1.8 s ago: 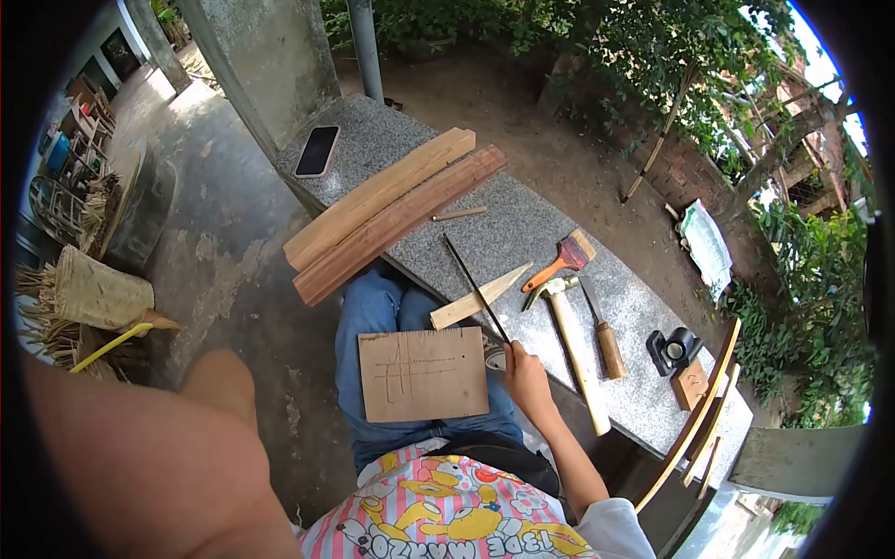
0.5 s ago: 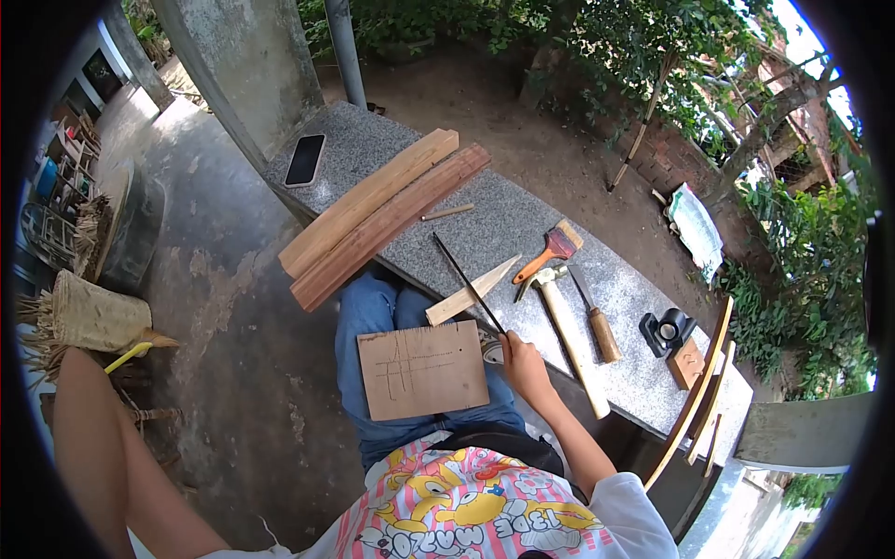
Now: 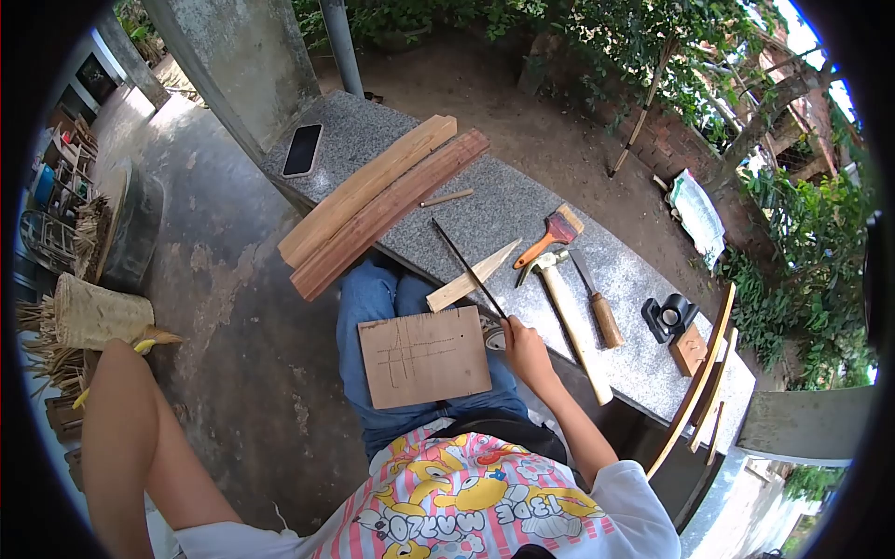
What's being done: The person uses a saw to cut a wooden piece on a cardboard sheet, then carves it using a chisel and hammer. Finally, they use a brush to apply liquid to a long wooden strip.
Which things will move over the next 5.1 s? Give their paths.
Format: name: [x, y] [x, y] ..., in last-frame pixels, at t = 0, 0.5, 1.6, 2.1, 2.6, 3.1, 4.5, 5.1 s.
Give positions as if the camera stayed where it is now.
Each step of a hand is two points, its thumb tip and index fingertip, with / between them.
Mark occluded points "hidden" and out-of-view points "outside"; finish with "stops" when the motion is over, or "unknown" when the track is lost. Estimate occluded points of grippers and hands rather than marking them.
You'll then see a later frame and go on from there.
thin dark hacksaw blade: [471, 273] [471, 273] [472, 274] [470, 271] [478, 282] [477, 279] [472, 271] [486, 289]
right hand: [504, 324]/[509, 332] [503, 323]/[509, 331] [503, 324]/[510, 333] [502, 325]/[509, 331] [514, 335]/[521, 344] [510, 333]/[517, 342] [506, 329]/[511, 331] [515, 342]/[519, 345]

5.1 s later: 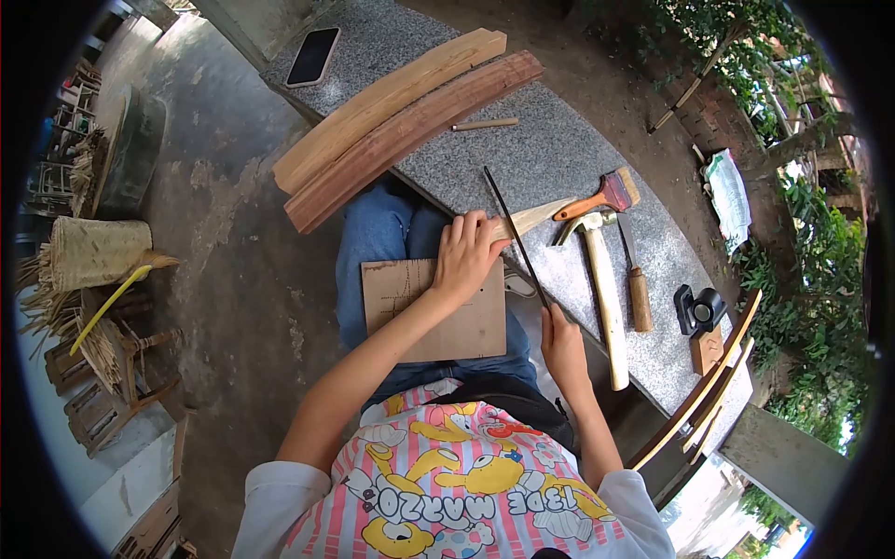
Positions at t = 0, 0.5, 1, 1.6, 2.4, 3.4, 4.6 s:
thin dark hacksaw blade: [519, 240] [516, 234] [509, 215] [519, 244] [506, 214] [509, 223] [512, 239]
left hand: [506, 243]/[496, 217] [507, 243]/[498, 216] [508, 240]/[499, 215] [507, 240]/[499, 217] [501, 233]/[493, 210] [499, 228]/[490, 206] [499, 231]/[488, 199]
right hand: [542, 309]/[546, 312] [540, 304]/[543, 311] [531, 287]/[536, 291] [545, 317]/[548, 319] [530, 286]/[534, 292] [530, 298]/[535, 306] [535, 309]/[538, 315]

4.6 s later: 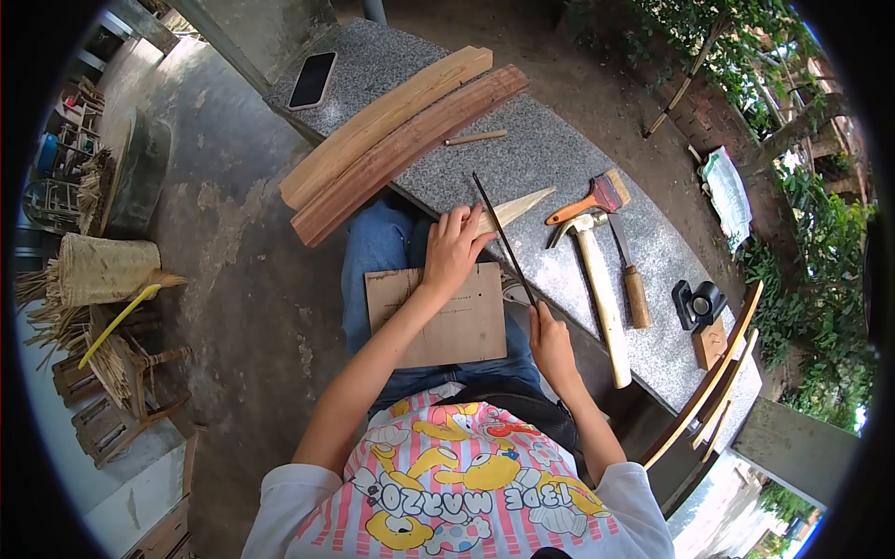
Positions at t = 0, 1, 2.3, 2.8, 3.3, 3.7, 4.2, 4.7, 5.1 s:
thin dark hacksaw blade: [506, 245] [509, 232] [501, 230] [500, 226] [502, 233] [501, 230] [505, 237] [499, 218] [499, 217]
right hand: [532, 310]/[536, 316] [531, 304]/[535, 315] [527, 299]/[530, 305] [524, 298]/[529, 304] [529, 302]/[532, 310] [525, 299]/[528, 306] [526, 308]/[530, 308] [519, 290]/[523, 296] [519, 291]/[523, 295]

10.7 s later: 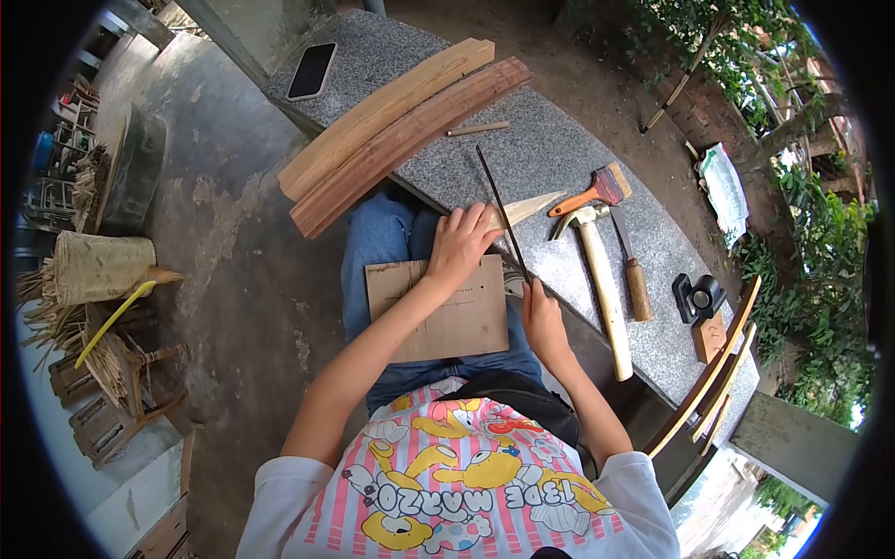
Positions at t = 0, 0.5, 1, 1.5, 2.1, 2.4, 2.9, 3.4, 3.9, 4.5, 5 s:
thin dark hacksaw blade: [505, 218] [508, 225] [514, 237] [515, 242] [542, 210] [536, 213] [543, 214] [540, 215] [533, 211] stops
pointed pale wooden piece: [512, 214] [515, 215] [515, 215] [516, 215] [514, 215] [514, 208] [509, 200] [481, 193] [475, 194] [476, 205] [474, 206]
wooden-handled chisel: [633, 271] [633, 271] [633, 271] [633, 271] [633, 271] [633, 271] [633, 271] [633, 271] [633, 271] [653, 271] [589, 246]
right hand: [523, 289]/[528, 291] [528, 294]/[533, 300] [532, 306]/[536, 307] [534, 312]/[540, 313] [549, 285]/[546, 301] [546, 291]/[541, 306] [551, 294]/[546, 309] [554, 276]/[563, 271] [599, 264]/[613, 260] [664, 302]/[673, 288] [618, 238]/[629, 239]

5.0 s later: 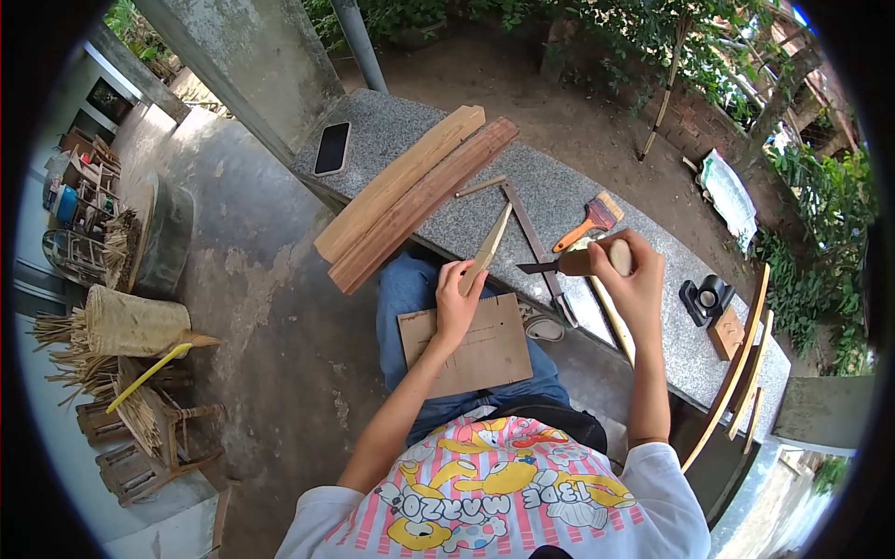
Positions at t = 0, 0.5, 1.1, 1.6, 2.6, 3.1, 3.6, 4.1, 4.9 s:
pointed pale wooden piece: [485, 253] [485, 254] [485, 253] [485, 252] [485, 252] [445, 248] stops
wooden-handled chisel: [576, 263] [554, 256] [533, 244] [527, 241] [522, 242] [532, 231] [531, 233] [533, 232] [533, 219]
right hand: [595, 250]/[608, 250] [527, 242]/[549, 244] [514, 224]/[524, 239] [507, 223]/[517, 236] [500, 222]/[510, 236] [501, 218]/[512, 233] [515, 211]/[528, 223] [514, 209]/[525, 224] [509, 220]/[512, 208]

